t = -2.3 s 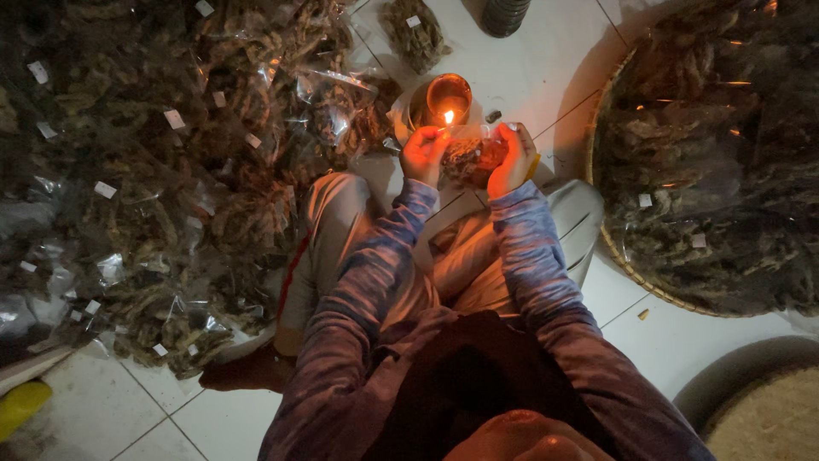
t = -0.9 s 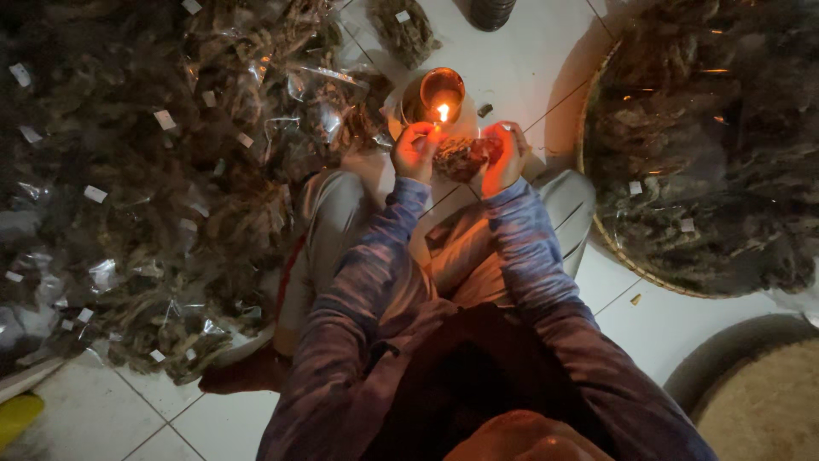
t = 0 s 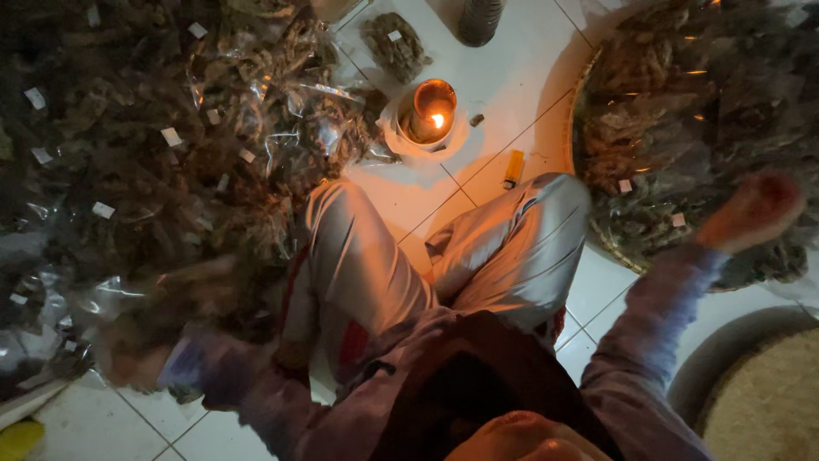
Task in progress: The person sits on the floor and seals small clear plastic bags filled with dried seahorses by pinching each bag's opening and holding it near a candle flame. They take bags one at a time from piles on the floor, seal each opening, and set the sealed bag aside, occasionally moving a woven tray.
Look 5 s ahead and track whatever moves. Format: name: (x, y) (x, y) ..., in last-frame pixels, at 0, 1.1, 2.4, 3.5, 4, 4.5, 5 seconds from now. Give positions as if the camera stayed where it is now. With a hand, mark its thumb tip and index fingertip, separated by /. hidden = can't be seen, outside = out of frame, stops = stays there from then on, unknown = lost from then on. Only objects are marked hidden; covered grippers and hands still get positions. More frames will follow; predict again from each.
clear plastic bag of dried seahorses: (160, 320) (160, 347) (165, 361) stops
clear plastic bag of dried seahorses: hidden (720, 158) (457, 215) (472, 206) (482, 211) (477, 212) (476, 214)
left hand: (142, 331)/(129, 341) (217, 337)/(192, 358) (459, 216)/(470, 184) (450, 170)/(455, 170) (448, 179)/(457, 167) (458, 181)/(451, 164) (460, 176)/(461, 170)
right hand: (753, 175)/(772, 177) (748, 133)/(764, 139) (479, 163)/(482, 166) (498, 153)/(487, 158) (512, 161)/(503, 158) (512, 170)/(497, 170) (507, 176)/(492, 170)

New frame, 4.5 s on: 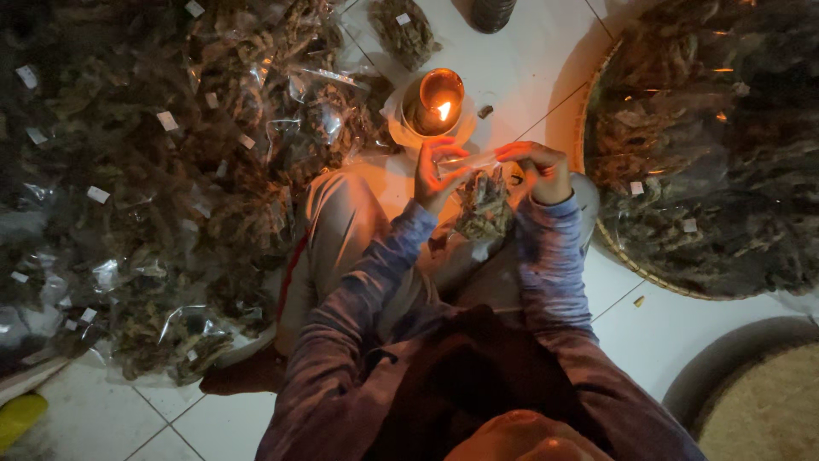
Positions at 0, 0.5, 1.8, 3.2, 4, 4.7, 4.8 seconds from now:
clear plastic bag of dried seahorses: (482, 202) (482, 205) (444, 185) (447, 182) (443, 170) (436, 165) (435, 164)
left hand: (465, 170)/(458, 152) (468, 165)/(469, 159) (432, 138)/(429, 139) (436, 142)/(433, 139) (423, 148)/(422, 144) (416, 150)/(414, 147) (415, 150)/(413, 147)
right hand: (521, 161)/(506, 160) (515, 167)/(500, 161) (451, 136)/(451, 133) (457, 132)/(461, 132) (453, 133)/(455, 131) stops

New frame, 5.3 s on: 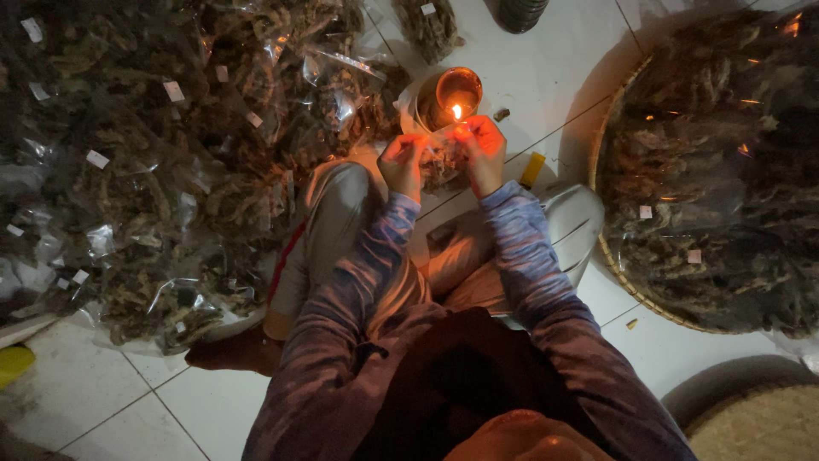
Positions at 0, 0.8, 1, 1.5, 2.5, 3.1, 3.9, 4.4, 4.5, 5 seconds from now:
clear plastic bag of dried seahorses: (440, 161) (437, 164) (437, 164) (465, 154) (482, 152) (486, 152) (488, 155) (487, 157) stops
left hand: (419, 140)/(421, 141) (414, 142)/(417, 145) (412, 143)/(415, 146) (444, 135)/(439, 135) (457, 132)/(452, 129) (457, 135)/(450, 131) stops
right hand: (461, 128)/(461, 129) (459, 132)/(456, 134) (459, 133)/(457, 135) (494, 124)/(492, 124) (515, 122)/(515, 125) (520, 126)/(523, 130) (528, 131)/(527, 134) (535, 133)/(524, 145) stops

